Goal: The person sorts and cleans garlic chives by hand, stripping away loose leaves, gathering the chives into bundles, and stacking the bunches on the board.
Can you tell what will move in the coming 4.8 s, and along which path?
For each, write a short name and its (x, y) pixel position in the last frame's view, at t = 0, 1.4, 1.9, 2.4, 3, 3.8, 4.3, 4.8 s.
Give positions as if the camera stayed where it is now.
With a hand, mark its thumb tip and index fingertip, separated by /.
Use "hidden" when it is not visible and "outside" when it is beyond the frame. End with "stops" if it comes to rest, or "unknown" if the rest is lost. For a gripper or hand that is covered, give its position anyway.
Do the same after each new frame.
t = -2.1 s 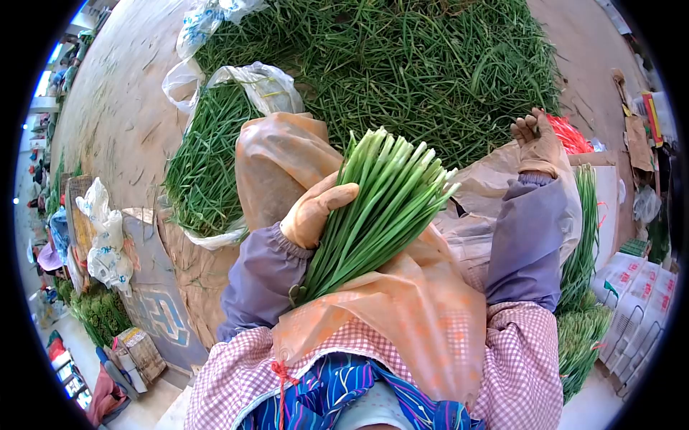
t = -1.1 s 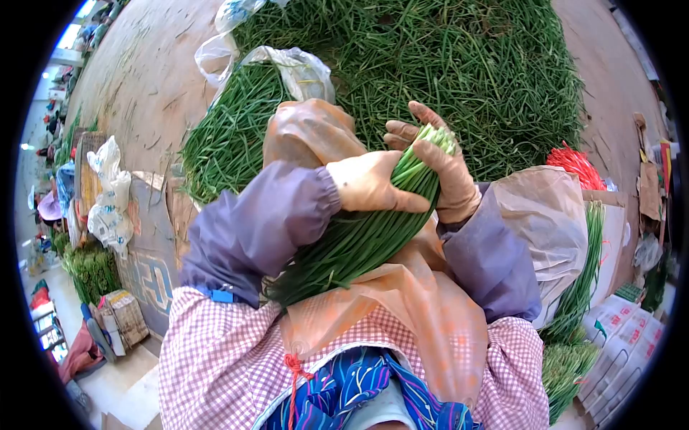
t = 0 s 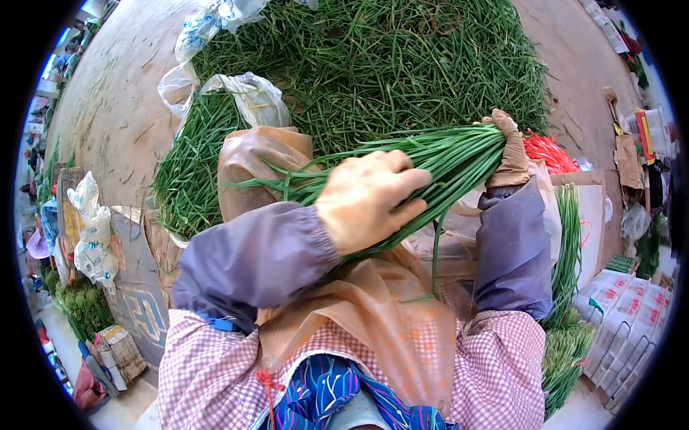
bunch of garlic chives: (415, 172) (491, 158) (489, 164) (499, 151) (547, 190) (586, 190) (577, 230) (573, 232)
left hand: (417, 205)/(424, 180) (315, 155)/(315, 149) (489, 209)/(468, 105) (522, 158)/(501, 95) (578, 214)/(561, 176) (587, 210)/(590, 187) (570, 235)/(582, 222) (567, 234)/(579, 221)
right hand: (495, 114)/(494, 113) (603, 152)/(604, 140) (496, 118)/(517, 99) (500, 195)/(524, 118) (518, 208)/(525, 164) (576, 299)/(576, 294) (554, 307)/(558, 308) (564, 327)/(564, 325)

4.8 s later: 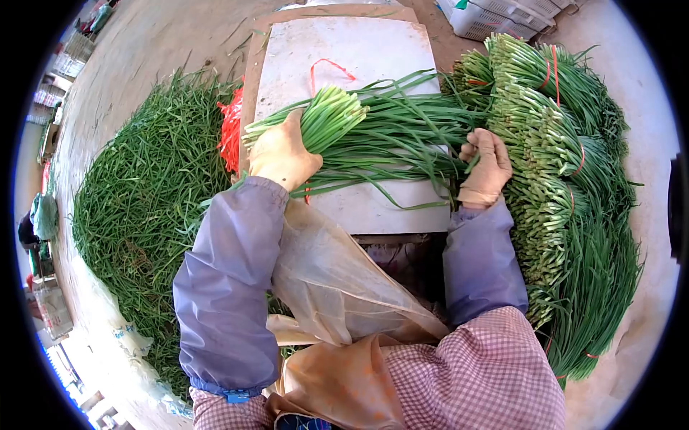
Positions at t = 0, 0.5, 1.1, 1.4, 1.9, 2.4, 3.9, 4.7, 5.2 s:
bunch of garlic chives: (310, 134) (307, 134) (308, 133) (313, 135) (316, 139) (316, 141) (121, 268) (307, 68) (308, 159)
left hand: (309, 158)/(295, 115) (310, 157)/(295, 115) (312, 157)/(297, 114) (313, 157)/(297, 113) (315, 161)/(304, 115) (315, 159)/(304, 115) (132, 265)/(98, 204) (251, 237)/(244, 206) (279, 228)/(282, 218)
right hand: (482, 133)/(479, 129) (406, 169)/(408, 152) (390, 163)/(389, 151) (376, 199)/(382, 194) (480, 153)/(474, 161) (440, 187)/(443, 185) (221, 240)/(210, 196) (357, 123)/(313, 39) (347, 202)/(302, 126)

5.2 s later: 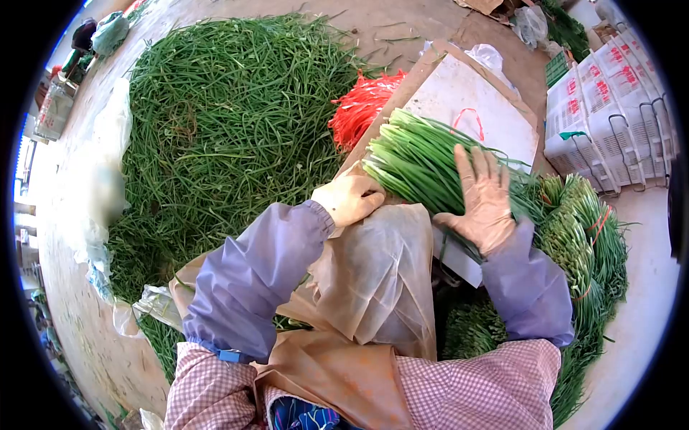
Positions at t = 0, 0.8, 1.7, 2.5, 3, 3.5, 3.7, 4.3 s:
bunch of garlic chives: (444, 170) (447, 152) (439, 141) hidden hidden hidden hidden hidden
bunch of garlic chives: (433, 185) (444, 159) (437, 148) hidden hidden hidden hidden hidden
bunch of garlic chives: hidden hidden hidden hidden hidden (177, 378) (177, 378) (163, 375)
left hand: (381, 200)/(381, 195) (398, 180)/(387, 180) (391, 196)/(379, 189) (163, 370)/(162, 362) (198, 409)/(198, 409) (192, 396)/(193, 392) (195, 396)/(195, 393) (194, 406)/(196, 408)
right hand: (443, 218)/(461, 147) (454, 181)/(465, 129) (451, 171)/(472, 125) (147, 308)/(138, 300) (165, 374)/(156, 371) (179, 375)/(165, 368) (178, 375)/(167, 370) (165, 372)/(158, 368)

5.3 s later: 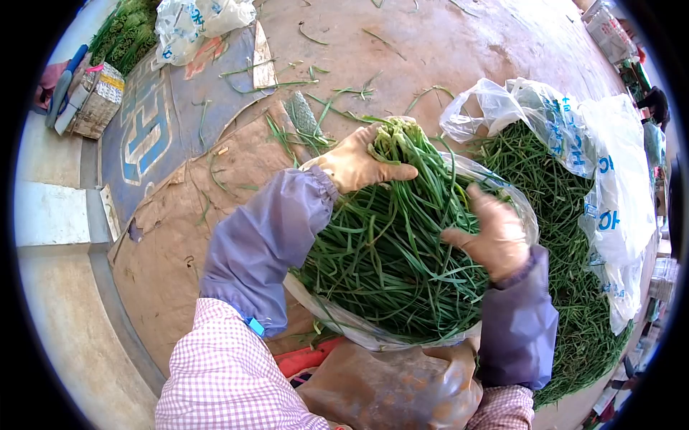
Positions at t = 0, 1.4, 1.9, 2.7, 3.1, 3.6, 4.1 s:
bunch of garlic chives: (415, 177) (547, 287) (566, 412) outside outside outside (418, 407)
left hand: (414, 175)/(406, 130) (412, 193)/(404, 193) (476, 224)/(469, 199) outside outside outside (469, 408)/(450, 402)
right hand: (439, 238)/(469, 174) (610, 286)/(605, 271) unknown

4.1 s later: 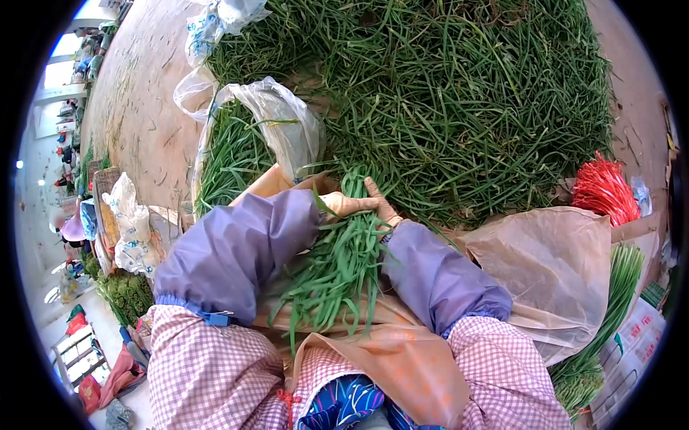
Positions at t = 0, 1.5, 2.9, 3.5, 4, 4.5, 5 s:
bunch of garlic chives: (342, 253) (270, 293) (297, 261) (296, 244) (294, 245) (287, 270) (288, 284)
left hand: (380, 203)/(375, 217) (240, 346)/(237, 304) (270, 316)/(238, 288) (269, 310)/(268, 289) (263, 312)/(274, 297) (266, 338)/(239, 280) (265, 340)/(234, 290)
right hand: (369, 174)/(340, 193) (322, 270)/(310, 189) (387, 223)/(393, 187) (365, 282)/(374, 246) (492, 156)/(491, 151) (386, 199)/(377, 180) (334, 238)/(322, 222)

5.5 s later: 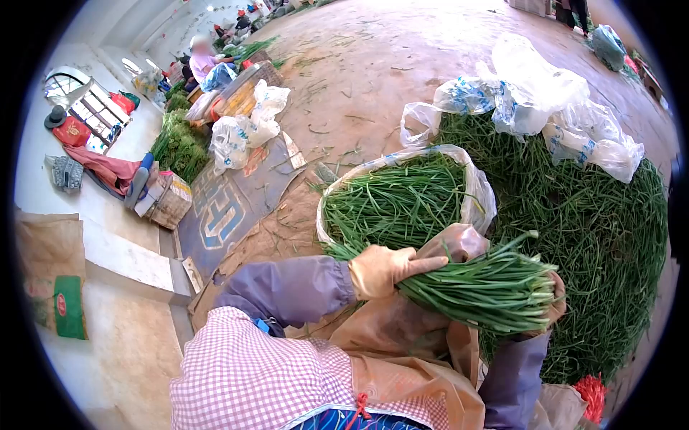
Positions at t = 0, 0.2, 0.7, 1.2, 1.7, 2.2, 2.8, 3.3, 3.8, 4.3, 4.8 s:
bunch of garlic chives: (468, 288) (460, 293) (443, 304) (451, 309) (442, 311) (447, 313) (450, 300) (508, 184) (447, 317) (438, 330) (457, 349)
left hand: (403, 284)/(448, 260) (400, 282)/(443, 264) (405, 284)/(451, 278) (404, 287)/(451, 283) (410, 281)/(455, 286) (409, 280)/(457, 282) (404, 270)/(456, 268) (484, 193)/(516, 147) (392, 333)/(423, 307) (447, 310)/(463, 274) (481, 329)/(499, 263)
right hand: (551, 281)/(551, 271) (579, 298)/(583, 294) (497, 307)/(504, 290) (569, 279)/(561, 275) (495, 295)/(491, 289) (557, 285)/(552, 280) (495, 306)/(490, 305) (551, 305)/(548, 300) (531, 275)/(507, 253) (532, 285)/(506, 259) (544, 305)/(528, 281)

